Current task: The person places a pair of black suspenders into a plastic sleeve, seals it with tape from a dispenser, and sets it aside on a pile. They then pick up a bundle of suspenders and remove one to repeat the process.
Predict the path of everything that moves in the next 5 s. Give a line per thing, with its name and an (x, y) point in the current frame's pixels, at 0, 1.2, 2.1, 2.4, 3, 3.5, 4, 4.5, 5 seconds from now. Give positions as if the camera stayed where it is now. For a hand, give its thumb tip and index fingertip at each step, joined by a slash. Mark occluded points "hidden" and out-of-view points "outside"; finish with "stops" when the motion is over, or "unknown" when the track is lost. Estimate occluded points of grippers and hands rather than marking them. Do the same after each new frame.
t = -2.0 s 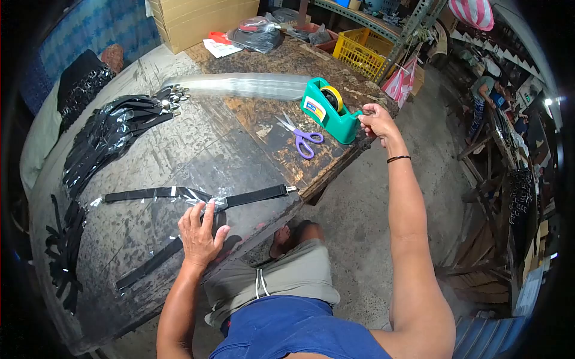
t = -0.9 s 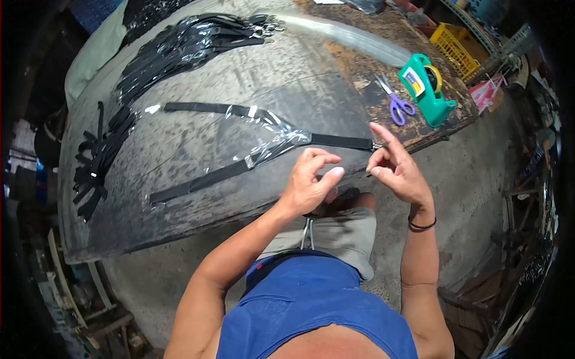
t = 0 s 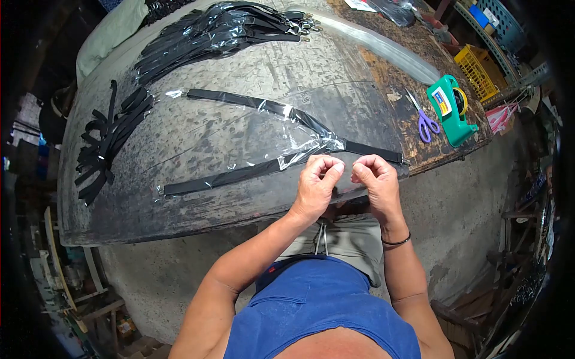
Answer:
black suspenders in clear plastic sleeves: (332, 144) (326, 145) (329, 145) (333, 143) (315, 130) (315, 130) (332, 143) (328, 120) (280, 148)
piece of clear tape: (349, 166) (326, 141) hidden hidden hidden hidden hidden hidden hidden
right hand: (357, 165)/(355, 163) (332, 138)/(339, 137) (330, 133)/(344, 129) (351, 122)/(357, 125) (381, 144)/(385, 124) (381, 143)/(386, 122) (370, 153)/(377, 141) (352, 107)/(334, 97) (315, 144)/(303, 139)

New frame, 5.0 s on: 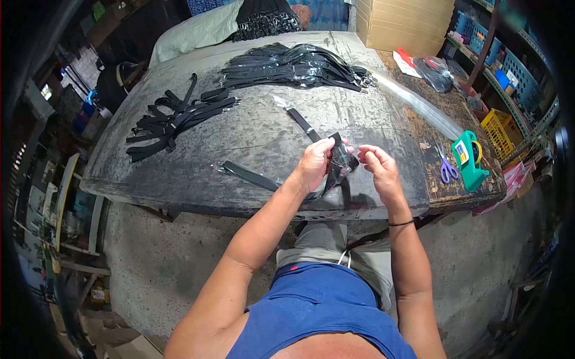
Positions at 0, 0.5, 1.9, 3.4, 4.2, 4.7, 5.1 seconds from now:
black suspenders in clear plastic sleeves: (339, 157) (340, 159) (349, 171) (392, 155) (381, 158) (376, 159) (373, 159)
left hand: (329, 137)/(344, 139) (334, 142)/(346, 147) (341, 144)/(355, 157) (273, 178)/(270, 159) (215, 205)/(207, 189) (200, 198)/(207, 202) (223, 178)/(226, 179)
right hand: (367, 152)/(359, 149) (353, 161)/(348, 164) (368, 141)/(358, 141) (437, 156)/(452, 151) (319, 188)/(317, 162) (267, 214)/(257, 187) unknown

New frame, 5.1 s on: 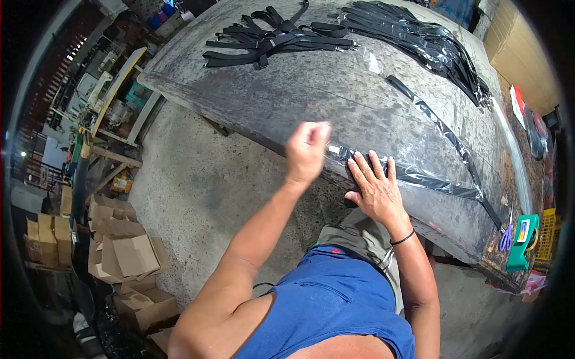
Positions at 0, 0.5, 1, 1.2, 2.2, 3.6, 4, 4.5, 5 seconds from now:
left hand: (325, 128)/(325, 130) (283, 125)/(279, 126) (285, 132)/(287, 136) (287, 127)/(290, 133) (372, 193)/(367, 161) (373, 201)/(372, 161) (372, 200)/(372, 162) (369, 197)/(374, 162) (368, 195)/(374, 162)

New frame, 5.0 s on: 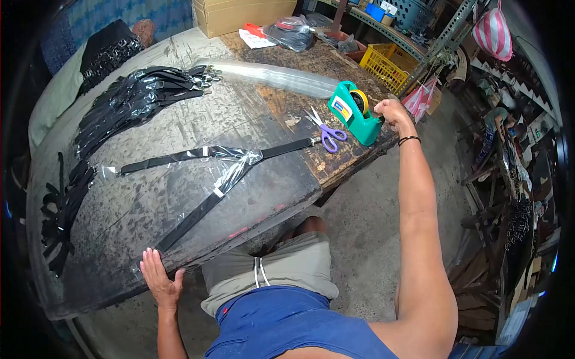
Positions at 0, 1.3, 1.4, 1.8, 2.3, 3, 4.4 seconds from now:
piece of clear tape: (374, 113) (330, 212) (304, 216) (204, 240) (154, 269) (156, 265) (161, 246)
right hand: (374, 110)/(374, 112) (335, 211)/(331, 198) (311, 215)/(305, 200) (208, 236)/(194, 222) (158, 267)/(148, 262) (160, 269)/(157, 259) (161, 247)/(163, 245)

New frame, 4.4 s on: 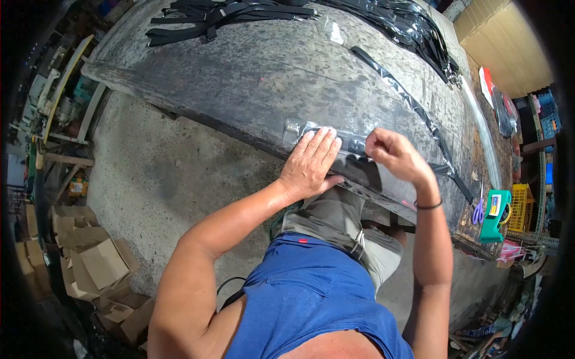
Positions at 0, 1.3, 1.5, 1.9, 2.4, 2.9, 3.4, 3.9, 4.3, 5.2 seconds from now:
black suspenders in clear plastic sleeves: (449, 170) (449, 170) (449, 171) (449, 170) (448, 170) (448, 170) (448, 170) (448, 170) (448, 170) (433, 146)
piece of clear tape: (367, 150) (342, 134) (342, 135) hidden hidden hidden hidden hidden hidden hidden
left hand: (341, 179)/(337, 140) (341, 179)/(337, 139) (340, 179)/(337, 139) (339, 181)/(337, 139) (343, 188)/(340, 143) (358, 184)/(360, 135) unknown
right hand: (368, 151)/(370, 152) (350, 142)/(354, 140) (347, 145)/(351, 138) (369, 122)/(382, 88) (414, 175)/(438, 148) (425, 195)/(441, 179) (426, 193)/(441, 178) unknown

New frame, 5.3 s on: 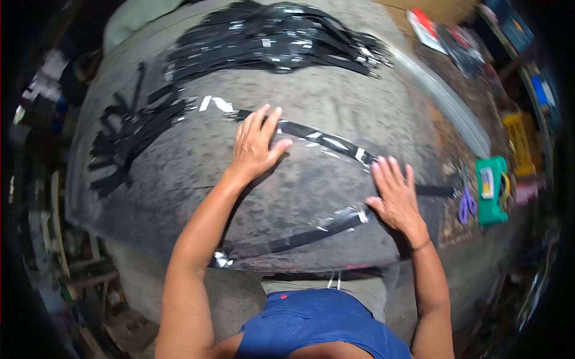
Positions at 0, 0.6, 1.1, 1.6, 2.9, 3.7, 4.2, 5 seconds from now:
black suspenders in clear plastic sleeves: (373, 175) (375, 179) (374, 179) (375, 181) (377, 179) (398, 182) stops
left hand: (286, 143)/(277, 112) (204, 96)/(191, 102) (262, 133)/(243, 100) (272, 145)/(264, 117) (273, 146)/(266, 120) (265, 143)/(266, 117) stops

